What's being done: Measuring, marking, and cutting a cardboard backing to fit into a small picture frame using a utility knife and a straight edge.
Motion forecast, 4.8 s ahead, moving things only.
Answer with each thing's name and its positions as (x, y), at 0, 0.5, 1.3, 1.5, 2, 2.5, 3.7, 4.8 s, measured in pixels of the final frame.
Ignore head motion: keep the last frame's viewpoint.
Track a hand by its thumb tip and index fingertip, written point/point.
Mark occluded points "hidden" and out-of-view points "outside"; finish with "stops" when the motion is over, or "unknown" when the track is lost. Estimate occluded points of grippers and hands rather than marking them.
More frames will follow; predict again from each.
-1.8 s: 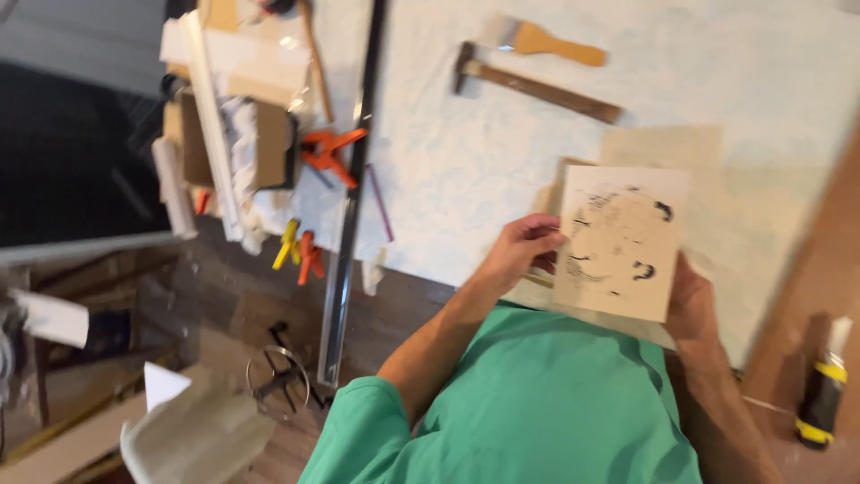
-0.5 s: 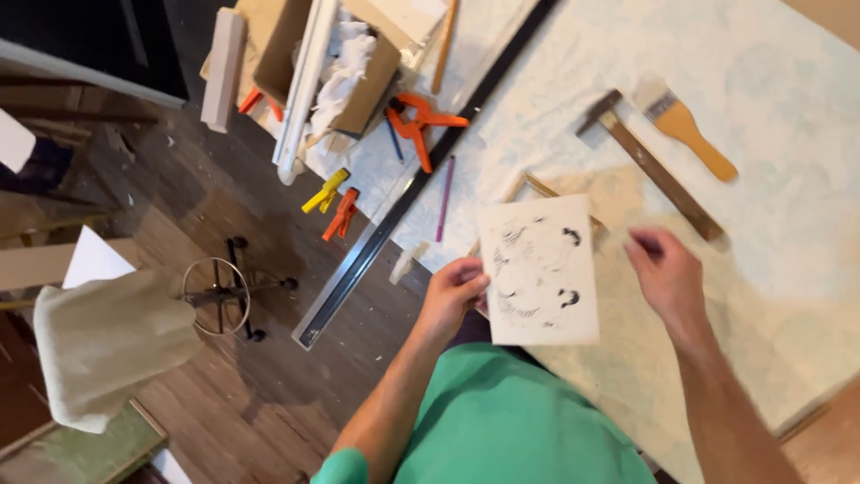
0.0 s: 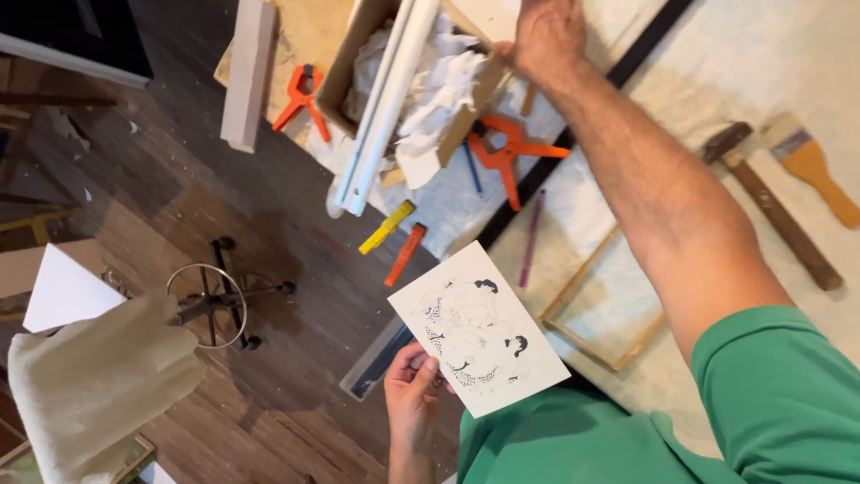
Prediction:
tan cardboard card with ink drawing on one side: (478, 329) (476, 287) (741, 396) (738, 384) (741, 386) (758, 395) (768, 410) (792, 427)
long white card strip: (490, 16) (648, 176) outside stops
long black and metal straight edge: (548, 168) (548, 168) (548, 168) (548, 168) (548, 168) (548, 168) (545, 126) outside
left hand: (434, 361)/(434, 344) (426, 314)/(424, 299) (737, 388)/(735, 374) (733, 381)/(733, 369) (732, 383)/(728, 367) (746, 389)/(745, 379) (432, 345)/(400, 311) outside
right hand: (492, 44)/(536, 11) outside outside outside outside outside (788, 459)/(790, 458) outside

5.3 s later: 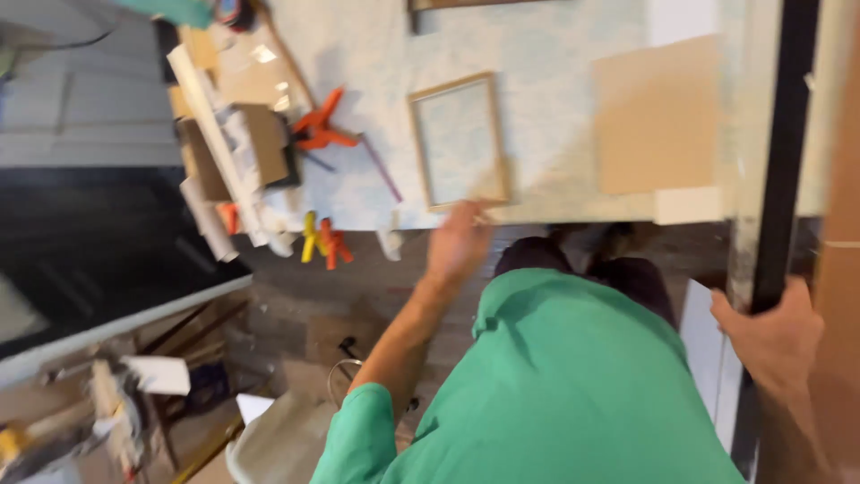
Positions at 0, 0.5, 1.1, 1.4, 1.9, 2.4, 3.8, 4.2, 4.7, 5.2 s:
long black and metal straight edge: (777, 175) (744, 211) (741, 187) (757, 185) (689, 198) (665, 192) (710, 184) (694, 183) (701, 182) (727, 183)
large orange spring clamp: (320, 126) (343, 122) (579, 142) (711, 211) (690, 297) (658, 311) (682, 307) (658, 309) (662, 310) (590, 340)
left hand: (484, 226)/(480, 204) (338, 139)/(331, 96) (580, 125)/(606, 113) (742, 246)/(745, 245) (662, 75)/(683, 29) (627, 56)/(651, 34) (682, 118)/(691, 62) (687, 116)/(694, 62) stops
right hand: (718, 295)/(764, 293) (694, 260)/(748, 274) (702, 242)/(744, 227) (662, 283)/(738, 229) (683, 295)/(691, 298) (680, 312)/(671, 329) (685, 308)/(691, 326) (659, 311)/(666, 324) (649, 307)/(660, 321) (602, 363)/(612, 327)

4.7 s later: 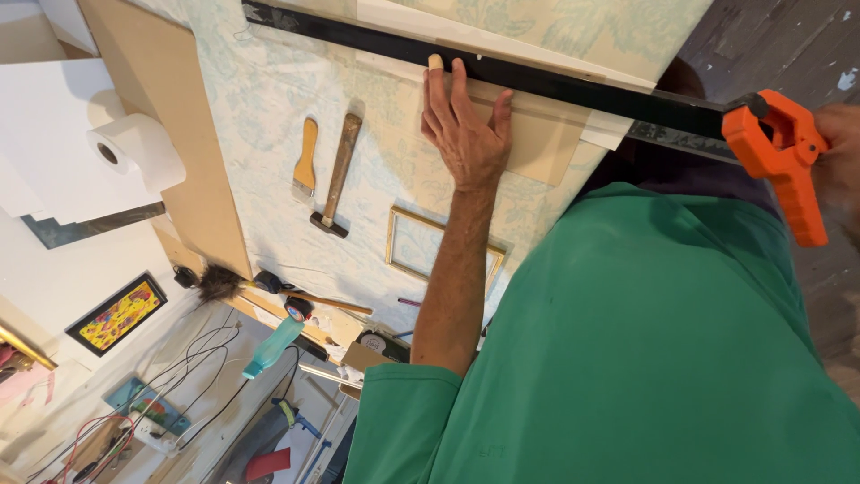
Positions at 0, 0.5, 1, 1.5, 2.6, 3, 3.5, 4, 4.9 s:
large orange spring clamp: (779, 155) (728, 273) (721, 225) (641, 163) stops
right hand: (754, 175)/(783, 179) (764, 294)/(729, 247) (699, 263)/(708, 226) (639, 193)/(650, 177) (655, 210)/(702, 214) (720, 166)/(760, 89) (725, 166)/(749, 94) (730, 166)/(749, 94) unknown

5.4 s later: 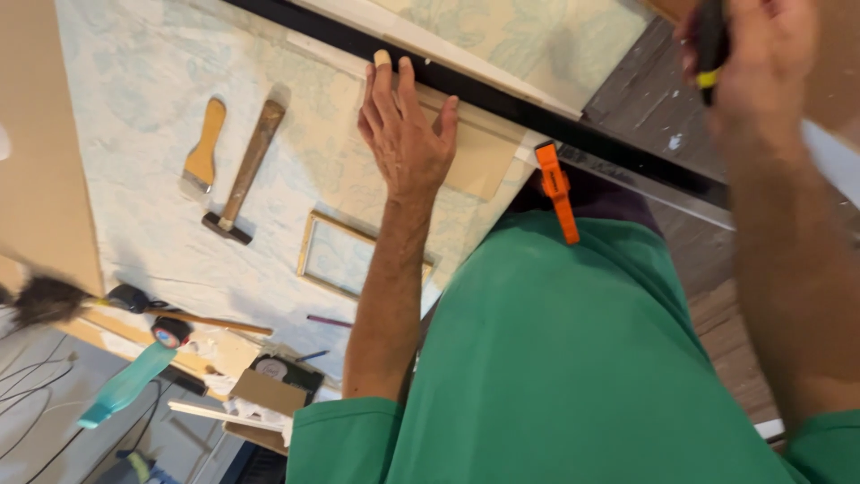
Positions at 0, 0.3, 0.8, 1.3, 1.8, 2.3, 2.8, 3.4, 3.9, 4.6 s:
yellow and black utility knife: (711, 40) (737, 20) (725, 8) outside hidden outside (459, 65) (436, 53) (442, 56) (593, 122)
left hand: (453, 94)/(404, 60) (453, 93)/(404, 60) (454, 91)/(405, 58) (453, 91)/(405, 54) (456, 92)/(406, 58) (471, 90)/(402, 56) (499, 104)/(383, 51) (463, 76)/(380, 50) (499, 90)/(380, 50) (503, 99)/(383, 54)
right hand: outside/(708, 8) outside outside unknown

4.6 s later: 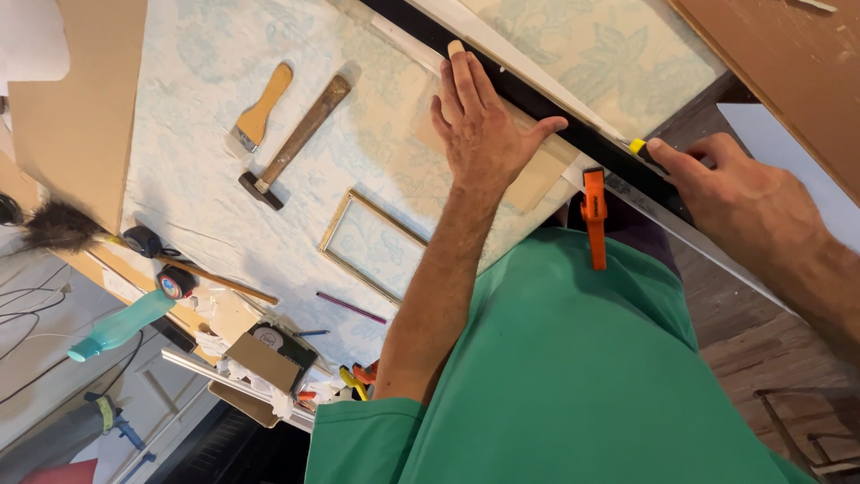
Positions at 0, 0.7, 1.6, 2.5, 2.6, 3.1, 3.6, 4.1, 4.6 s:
yellow and black utility knife: (656, 160) (543, 70) (514, 63) (679, 172) (671, 147) (513, 61) (508, 66) (687, 164) (663, 84)
right hand: (685, 192)/(658, 144) (562, 94)/(545, 58) (542, 90)/(512, 49) (718, 199)/(676, 153) (697, 166)/(671, 132) (533, 75)/(513, 43) (548, 94)/(525, 68) (711, 186)/(687, 148) (665, 110)/(658, 74)

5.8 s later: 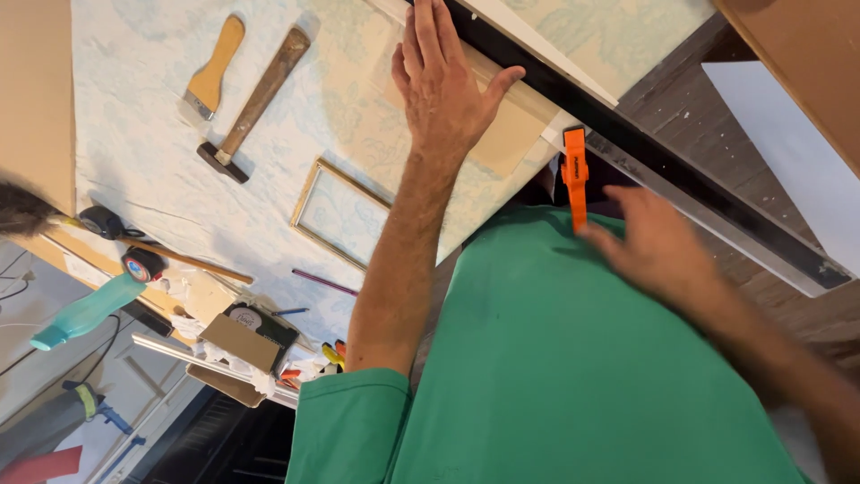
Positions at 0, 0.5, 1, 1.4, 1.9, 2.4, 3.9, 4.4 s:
tan cardboard card with ink drawing on one side: (494, 121) (494, 121) (494, 121) (466, 109) (484, 106) (463, 124) (340, 256) (340, 258)
long black and metal straight edge: (571, 100) (571, 100) (571, 100) (575, 103) (635, 71) (478, 260) stops
large orange spring clamp: (575, 172) (566, 219) (722, 161) outside stops
left hand: (527, 68)/(437, 4) (519, 69)/(432, 2) (434, 96)/(383, 50) (413, 109)/(380, 76) (447, 145)/(428, 119) (487, 214)/(480, 187) (365, 287)/(352, 279) (365, 288)/(352, 280)
right hand: (580, 232)/(607, 190) (569, 262)/(576, 232) (769, 120)/outside (638, 181)/(659, 148) (648, 129)/(700, 77) (561, 112)/(547, 83) (405, 247)/(386, 227) (406, 247)/(387, 228)

